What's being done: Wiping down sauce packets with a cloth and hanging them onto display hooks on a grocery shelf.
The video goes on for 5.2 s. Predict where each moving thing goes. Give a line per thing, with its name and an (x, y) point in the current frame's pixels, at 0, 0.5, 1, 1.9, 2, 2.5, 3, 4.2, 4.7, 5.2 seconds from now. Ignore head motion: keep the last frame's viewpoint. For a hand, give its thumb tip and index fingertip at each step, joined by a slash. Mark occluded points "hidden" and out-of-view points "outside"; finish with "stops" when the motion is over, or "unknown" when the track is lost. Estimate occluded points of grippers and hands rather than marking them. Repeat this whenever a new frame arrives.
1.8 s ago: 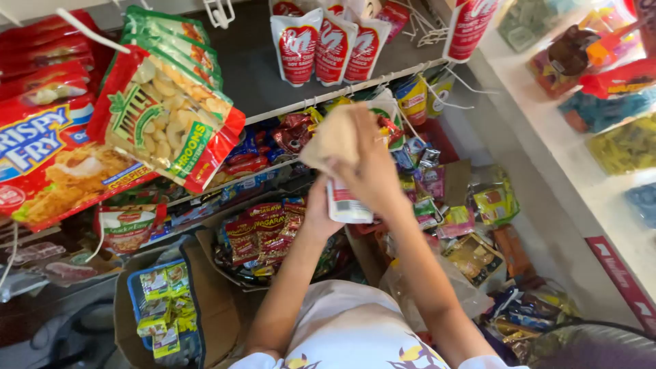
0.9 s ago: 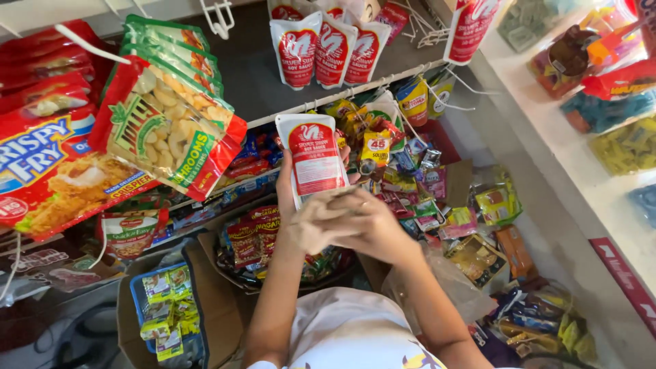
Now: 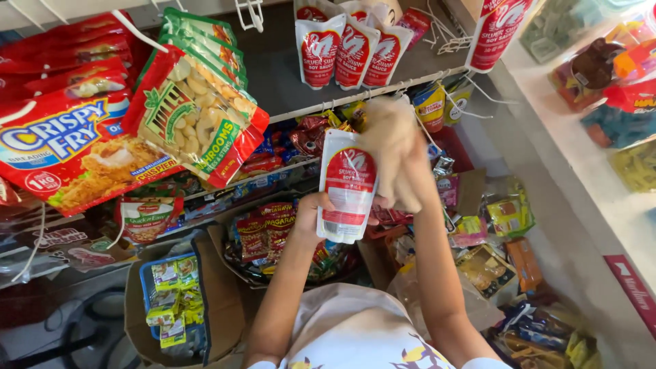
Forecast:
beige wiping cloth: (392, 149) (388, 145) (358, 177) (437, 143) (409, 144) (360, 179) (373, 104) (323, 236) stops
red and white soy sauce pouch: (347, 186) (345, 183) (335, 147) (349, 170) (355, 169) (334, 136) (337, 153) (288, 120) stops
left hand: (328, 205)/(362, 183) (330, 207)/(363, 189) (353, 168)/(323, 137) (321, 159)/(344, 151) (335, 158)/(356, 154) (317, 146)/(340, 139) (316, 151)/(327, 140) (257, 153)/(278, 123) (257, 160)/(281, 123) (286, 204)/(254, 133)
right hand: (408, 128)/(400, 121) (380, 132)/(384, 124) (349, 165)/(363, 140) (445, 138)/(446, 124) (407, 136)/(404, 126) (360, 194)/(367, 153) (370, 114)/(388, 95) (274, 49)/(279, 58) (267, 48)/(272, 53) (281, 38)/(293, 40)

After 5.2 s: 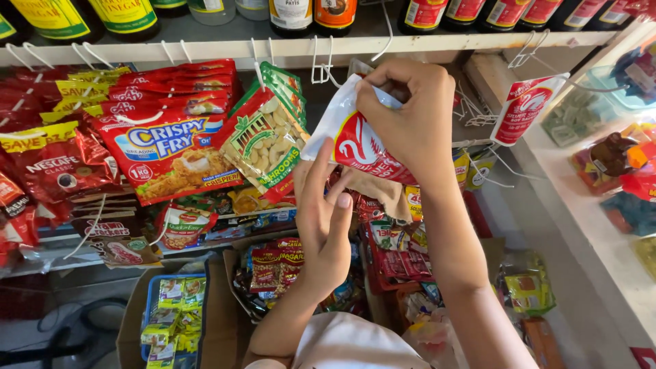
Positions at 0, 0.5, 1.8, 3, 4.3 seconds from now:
red and white soy sauce pouch: (359, 135) (361, 136) (379, 125) (333, 100) (320, 94)
left hand: (347, 194)/(329, 142) (362, 202)/(329, 142) (388, 155)/(366, 104) (376, 104)/(378, 94) (365, 125)/(363, 96)
right hand: (362, 81)/(369, 84) (365, 77)/(375, 93) (370, 86)/(373, 93) (351, 82)/(353, 87) (377, 94)/(378, 92)

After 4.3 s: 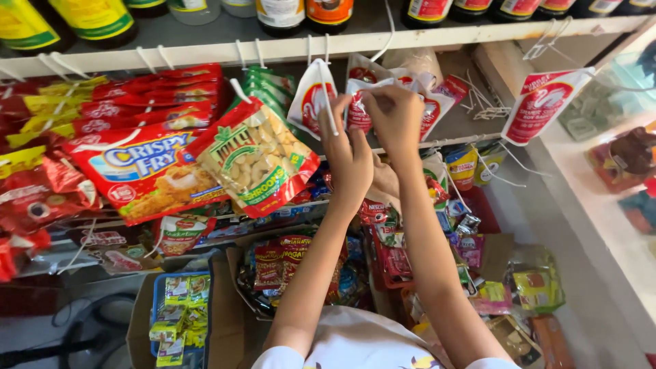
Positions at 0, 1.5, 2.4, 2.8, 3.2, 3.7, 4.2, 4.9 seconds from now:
beige wiping cloth: (382, 184) (382, 184) (410, 152) (374, 171) (419, 184) (394, 218) (373, 214) (371, 232)
red and white soy sauce pouch: hidden (373, 200) (355, 201) (367, 214) (362, 195) (365, 178) (350, 177) (336, 200)
left hand: (354, 128)/(351, 98) (350, 171)/(367, 185) (338, 184)/(358, 182) (367, 208)/(387, 202) (338, 181)/(360, 155) (330, 165)/(348, 140) (353, 178)/(371, 174) (335, 192)/(350, 186)
right hand: (368, 93)/(370, 91) (413, 160)/(407, 162) (425, 179)/(429, 171) (380, 179)/(411, 153) (423, 171)/(442, 158) (367, 239)/(412, 218) (387, 246)/(388, 206) (382, 251)/(384, 218)

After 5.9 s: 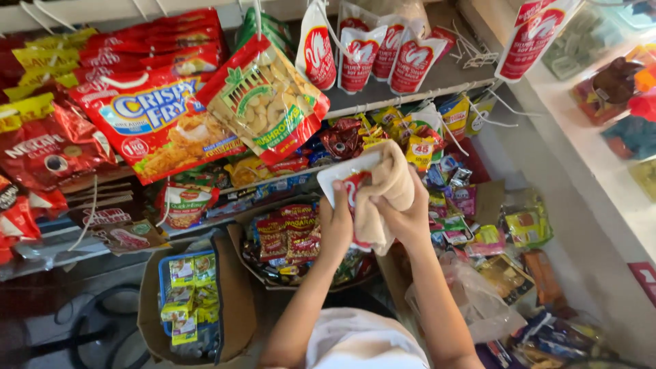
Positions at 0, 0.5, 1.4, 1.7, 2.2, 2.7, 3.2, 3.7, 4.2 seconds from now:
beige wiping cloth: (387, 193) (425, 183) (361, 168) (373, 165) (363, 175) (419, 165) (399, 147) (413, 171) (400, 173)
red and white soy sauce pouch: (351, 195) (398, 170) (379, 223) (365, 208) (339, 144) (361, 173) (370, 189) (378, 145) (357, 160)
left hand: (339, 185)/(361, 195) (401, 198)/(372, 168) (371, 189)/(374, 173) (363, 190)/(376, 180) (360, 174)/(360, 153) (330, 164)/(357, 156) (354, 173)/(365, 180) (391, 161)/(359, 134) (352, 164)/(371, 164)
right hand: (372, 194)/(389, 162) (414, 184)/(426, 179) (359, 154)/(363, 122) (367, 144)/(372, 132) (358, 186)/(367, 139) (436, 168)/(435, 154) (394, 152)/(418, 126) (394, 176)/(407, 157) (391, 193)/(406, 156)

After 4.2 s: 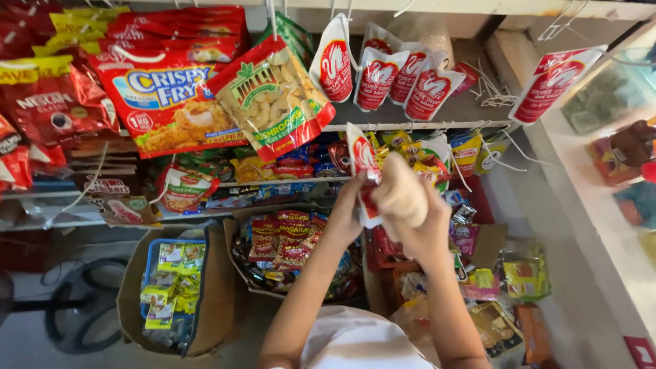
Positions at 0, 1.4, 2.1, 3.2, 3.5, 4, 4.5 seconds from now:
beige wiping cloth: (402, 192) (453, 148) (421, 197) stops
red and white soy sauce pouch: (363, 172) (366, 198) (366, 169) (391, 130) (390, 131) (395, 138) (390, 137)
left hand: (358, 175)/(376, 179) (360, 190)/(365, 181) (340, 160)/(365, 158) (362, 127)/(362, 139) (362, 127)/(363, 121) (359, 125)/(383, 95) (383, 127)/(374, 84)
right hand: (389, 210)/(411, 176) (449, 143)/(483, 137) (408, 131)/(404, 138) (384, 85)/(389, 92) (384, 83)/(389, 94) (391, 78)/(392, 102) (391, 89)/(397, 107)

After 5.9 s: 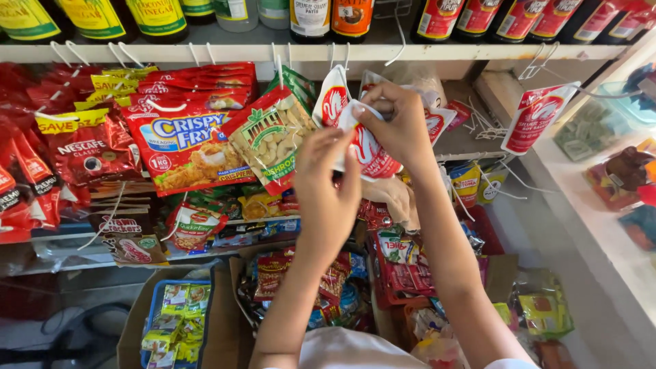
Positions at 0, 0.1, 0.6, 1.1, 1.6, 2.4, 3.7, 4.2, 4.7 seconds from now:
beige wiping cloth: (395, 199) (395, 199) (395, 199) (395, 199) (395, 199) (395, 199) (362, 194) (414, 180) (365, 169)
red and white soy sauce pouch: (367, 141) (364, 136) (347, 112) (328, 100) (331, 108) stops
red and white soy sauce pouch: (376, 116) (376, 116) (376, 116) (376, 116) (376, 116) (414, 146) (361, 214) (373, 215) (368, 236)
left hand: (352, 152)/(352, 130) (372, 165)/(360, 135) (377, 150)/(353, 106) (361, 122)/(347, 90) (393, 150)/(394, 128) (405, 149)/(378, 121) (354, 201)/(372, 200) (356, 201)/(376, 197) (347, 204)/(368, 195)
right hand: (356, 109)/(363, 108) (356, 105)/(361, 103) (355, 89)/(356, 86) (353, 97)/(349, 85) (410, 121)/(406, 107) (440, 118)/(442, 114) (361, 189)/(363, 166) (442, 152)/(449, 164) (361, 190)/(354, 172)

